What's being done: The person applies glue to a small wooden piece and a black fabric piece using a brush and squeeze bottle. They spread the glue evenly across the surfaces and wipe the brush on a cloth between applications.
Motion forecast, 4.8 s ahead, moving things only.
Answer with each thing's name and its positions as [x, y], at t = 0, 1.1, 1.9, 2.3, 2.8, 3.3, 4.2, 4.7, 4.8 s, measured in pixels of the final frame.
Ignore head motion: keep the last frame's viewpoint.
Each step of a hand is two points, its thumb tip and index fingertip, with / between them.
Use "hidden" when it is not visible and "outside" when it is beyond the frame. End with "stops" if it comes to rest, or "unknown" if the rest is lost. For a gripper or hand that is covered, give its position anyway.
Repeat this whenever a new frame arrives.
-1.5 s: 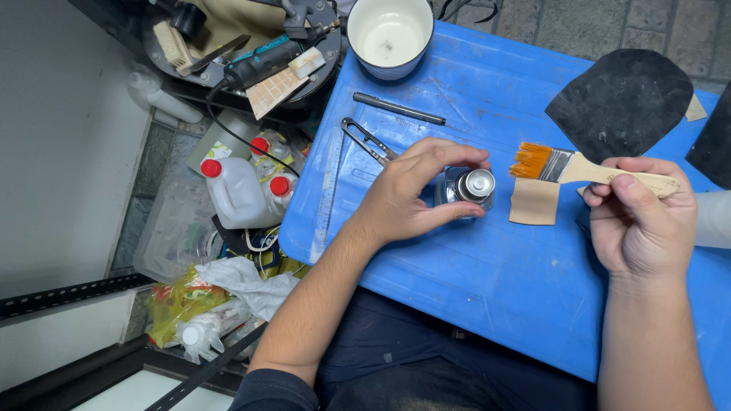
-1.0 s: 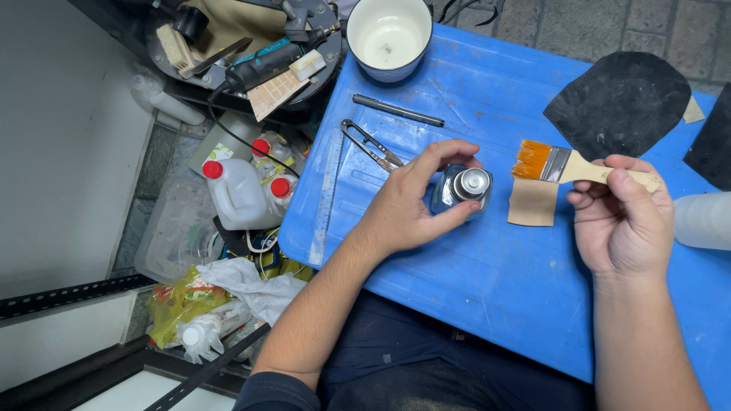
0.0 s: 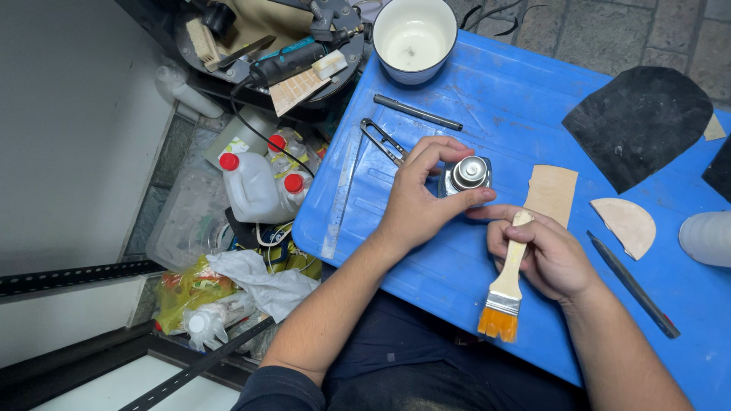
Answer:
wooden paintbrush with orange bristles: [508, 277] [580, 150] [562, 145] [558, 146] [558, 140] [547, 150] [541, 153] [525, 163] [527, 162]
clear glass bottle with silver top: [466, 179] [454, 167] stops
left hand: [487, 198]/[468, 160] [472, 176]/[462, 145] [468, 179]/[457, 150] [468, 178]/[457, 147] [469, 178]/[457, 146] [468, 177]/[455, 143] [475, 178]/[458, 142] [467, 216]/[433, 130] [466, 214]/[434, 131]
right hand: [513, 227]/[476, 217] [603, 155]/[604, 155] [571, 151]/[585, 142] [565, 152]/[576, 140] [561, 145]/[570, 133] [546, 152]/[565, 137] [540, 159]/[559, 144] [523, 168]/[532, 156] [525, 167]/[536, 155]

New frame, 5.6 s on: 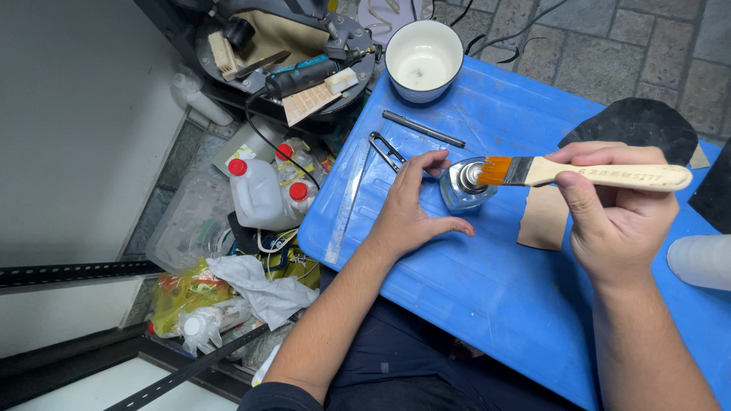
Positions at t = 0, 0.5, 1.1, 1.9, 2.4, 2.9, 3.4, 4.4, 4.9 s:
wooden paintbrush with orange bristles: [562, 174] [549, 172] [540, 182] [546, 184] [548, 187] [546, 189] [550, 179] [538, 188] [566, 167]
left hand: [474, 237]/[446, 153] [374, 228]/[390, 184] [369, 229]/[395, 189] [466, 221]/[429, 163] [474, 232]/[441, 163] [474, 230]/[455, 163] stops
right hand: [559, 170]/[583, 164] [550, 166]/[569, 163] [536, 179]/[565, 168] [540, 182]/[569, 170] [541, 189]/[559, 173] [544, 185]/[561, 171] [549, 177]/[567, 168] [527, 194]/[557, 178] [579, 159]/[585, 158]

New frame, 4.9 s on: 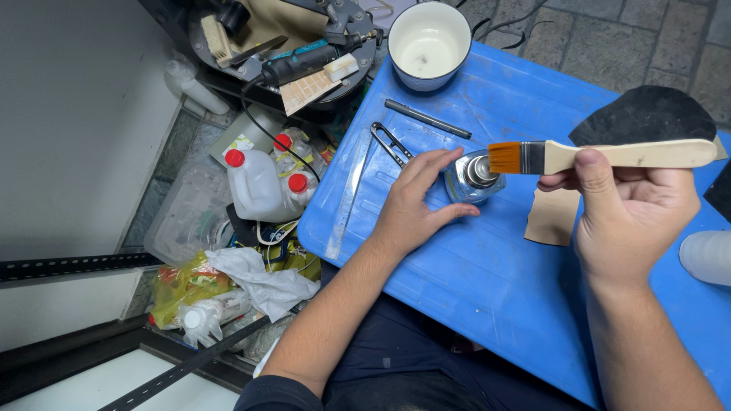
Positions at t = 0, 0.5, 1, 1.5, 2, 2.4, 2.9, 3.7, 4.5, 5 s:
wooden paintbrush with orange bristles: [577, 158] [566, 164] [586, 158] [634, 134] [615, 140] [518, 173] [439, 204] [486, 213] [474, 218] [469, 218]
clear glass bottle with silver top: [473, 177] [473, 177] [481, 170] [495, 88] [516, 91] stops
white cloth: [263, 281] [263, 281] [263, 281] [263, 281] [263, 281] [263, 281] [258, 260] [353, 224] [359, 216] [354, 213]
left hand: [479, 220]/[464, 150] [481, 216]/[461, 149] [497, 203]/[476, 145] [518, 114]/[481, 70] [487, 142]/[445, 90] [223, 236]/[218, 236] [258, 240]/[257, 250] [395, 222]/[384, 162] [426, 211]/[423, 209] [404, 197]/[404, 202]
right hand: [591, 149]/[597, 148] [564, 153]/[566, 153] [597, 148]/[631, 144] [665, 134]/[659, 144] [636, 175]/[615, 178] [545, 189]/[525, 187] [456, 207]/[454, 202] [490, 217]/[504, 206] [475, 219]/[482, 211] [476, 216]/[481, 210]

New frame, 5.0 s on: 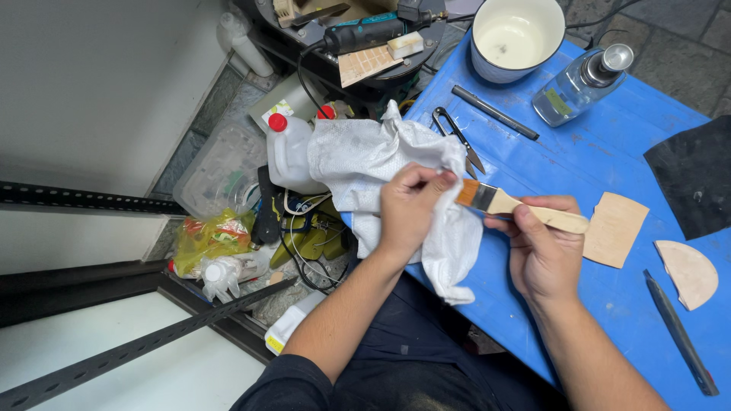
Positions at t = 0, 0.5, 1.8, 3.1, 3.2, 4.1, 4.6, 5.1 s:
wooden paintbrush with orange bristles: [516, 208] [523, 201] [539, 202] [662, 225] [692, 241] outside outside outside
white cloth: [397, 185] [409, 187] [384, 177] [366, 170] stops
black rounded fabric piece: [692, 175] [692, 175] [692, 175] [692, 175] [692, 175] [707, 165] [673, 160] [670, 169]
gray utility knife: [678, 331] [678, 331] [678, 331] [678, 331] [678, 331] [689, 289] [713, 335] outside
left hand: [451, 176]/[448, 182] [464, 186]/[463, 170] [432, 165]/[408, 151] [334, 161]/[317, 138] [336, 160]/[321, 128] outside [687, 219]/[709, 119] [670, 226]/[686, 132]
right hand: [526, 207]/[532, 201] [528, 204]/[534, 195] [552, 203]/[557, 195] [680, 226]/[680, 223] [717, 240]/[713, 236] [681, 307]/[695, 303] [709, 365]/[725, 366] [725, 343]/[720, 330]

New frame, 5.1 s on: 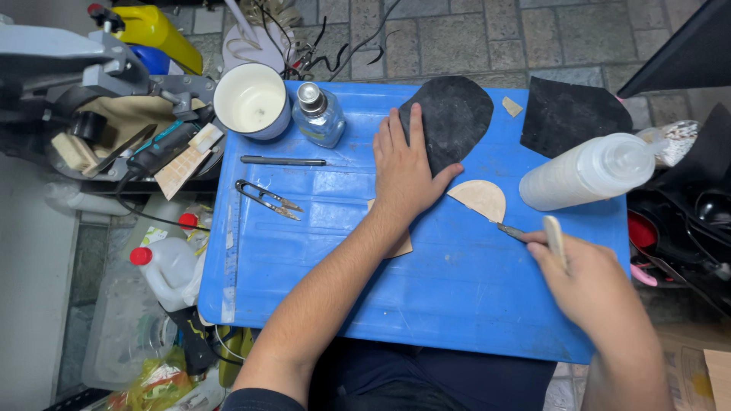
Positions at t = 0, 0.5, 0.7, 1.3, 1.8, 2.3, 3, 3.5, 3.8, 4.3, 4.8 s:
wooden paintbrush with orange bristles: [556, 245] [588, 270] [615, 271] [597, 283] [540, 240] [553, 225] [533, 204] [533, 201] [560, 155] [538, 145] [543, 143]
black rounded fabric piece: [448, 122] [417, 128] [419, 133] [419, 133] [423, 123] [436, 185] [436, 195] stops
gray utility knife: [525, 236] [568, 258] [594, 257] [583, 254] stops
tan semicircular piece: [480, 199] [480, 199] [487, 202] [383, 241] [327, 232] stops
tan rectangular piece: [392, 231] [392, 231] [392, 231] [327, 239] [303, 255] stops
white squeeze bottle: [586, 174] [586, 174] [586, 174] [586, 174] [590, 169] [568, 175] [533, 159] [532, 159] [548, 113] [530, 105] [534, 103]
left hand: [461, 172]/[413, 103] [442, 184]/[384, 123] [473, 247]/[472, 198] [406, 257]/[410, 207] [466, 165]/[387, 97] [477, 228]/[429, 162] [437, 189]/[432, 187] [436, 175]/[440, 178] [409, 150]/[412, 149] [398, 144]/[398, 144] [408, 147]/[408, 146]
right hand: [533, 249]/[532, 237] [573, 285]/[586, 277] [585, 283]/[602, 281] [606, 241]/[598, 240] [624, 212]/[531, 180] [605, 179]/[555, 163] [555, 156]/[515, 164] [551, 159]/[515, 157] [524, 131]/[532, 122] [490, 129]/[542, 103] [496, 126]/[548, 99]

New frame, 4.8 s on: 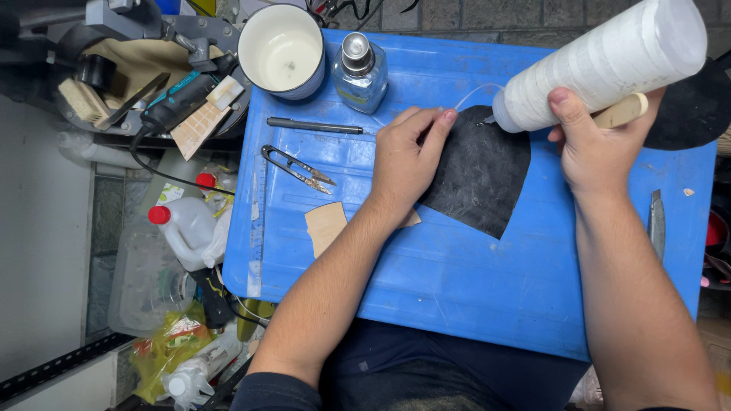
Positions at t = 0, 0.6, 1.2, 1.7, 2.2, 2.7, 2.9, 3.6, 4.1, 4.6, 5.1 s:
wooden paintbrush with orange bristles: [611, 116] [635, 136] [650, 180] [621, 197] [613, 176] [591, 186] [590, 186] [560, 106] [568, 158] [598, 155] [534, 154]
black rounded fabric piece: [477, 171] [477, 171] [477, 171] [477, 171] [477, 171] [477, 171] [477, 171] [482, 167] [484, 204] [493, 227] [489, 238]
white squeeze bottle: [600, 66] [619, 86] [628, 131] [596, 153] [599, 126] [615, 129] [613, 131] [588, 40] [591, 59] stops
left hand: [452, 116]/[450, 114] [466, 124]/[463, 121] [467, 127]/[460, 156] [455, 129]/[434, 169] [451, 129]/[435, 158] [479, 151]/[462, 172] [481, 147]/[464, 175] [484, 175]/[455, 103] [484, 210]/[465, 132] [482, 218]/[464, 176] [479, 228]/[461, 183]
right hand: [557, 93]/[624, 62] [577, 115]/[645, 79] [586, 152]/[637, 121] [563, 170]/[586, 153] [578, 136]/[593, 125] [618, 133]/[597, 130] [619, 133]/[589, 131] [620, 50]/[520, 68] [620, 107]/[556, 111] [625, 143]/[602, 141] [525, 159]/[537, 152]

